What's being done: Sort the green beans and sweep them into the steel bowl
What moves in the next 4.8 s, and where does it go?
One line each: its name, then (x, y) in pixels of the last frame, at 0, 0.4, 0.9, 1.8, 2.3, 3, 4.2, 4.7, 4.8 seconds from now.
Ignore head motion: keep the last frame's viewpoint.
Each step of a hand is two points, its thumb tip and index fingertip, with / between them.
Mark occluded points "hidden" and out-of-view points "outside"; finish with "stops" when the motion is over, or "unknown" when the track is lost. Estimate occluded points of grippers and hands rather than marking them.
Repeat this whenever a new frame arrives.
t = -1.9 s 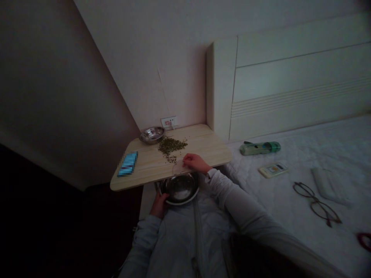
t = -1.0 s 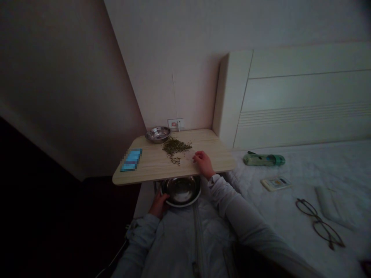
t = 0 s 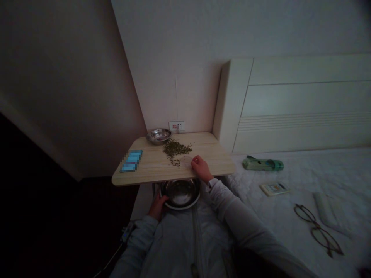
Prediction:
right hand: (193, 163)/(192, 163) (193, 162)/(193, 163) (192, 157)/(191, 156) (193, 159)/(190, 156) (192, 160)/(190, 157) stops

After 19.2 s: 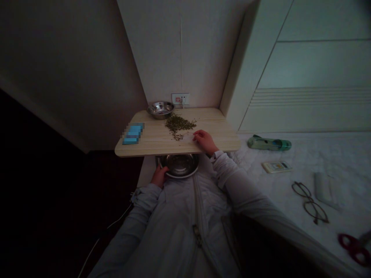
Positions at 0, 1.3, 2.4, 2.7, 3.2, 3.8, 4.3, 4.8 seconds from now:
clear plastic scraper: (188, 137) (185, 141) (184, 144) (185, 144) (194, 136) (198, 129) (196, 129) (192, 132)
right hand: (196, 137)/(193, 136) (193, 139)/(190, 137) (190, 142)/(190, 141) (191, 142)/(192, 141) (201, 137)/(203, 136) (203, 128)/(203, 127) (200, 128)/(201, 126) (198, 131)/(198, 129)

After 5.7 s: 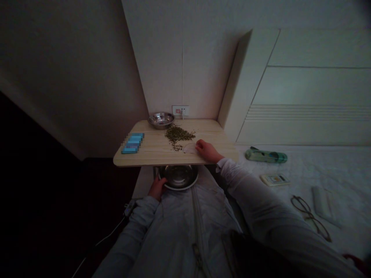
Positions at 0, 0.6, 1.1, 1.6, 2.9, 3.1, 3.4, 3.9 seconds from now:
clear plastic scraper: (190, 148) (186, 152) (185, 154) (185, 154) (187, 154) (193, 148) (195, 143) (182, 156)
right hand: (196, 147)/(196, 146) (192, 151)/(192, 149) (191, 152)/(191, 150) (191, 153)/(191, 152) (194, 153)/(195, 153) (199, 148)/(200, 148) (200, 143)/(201, 143) (188, 155)/(188, 155)

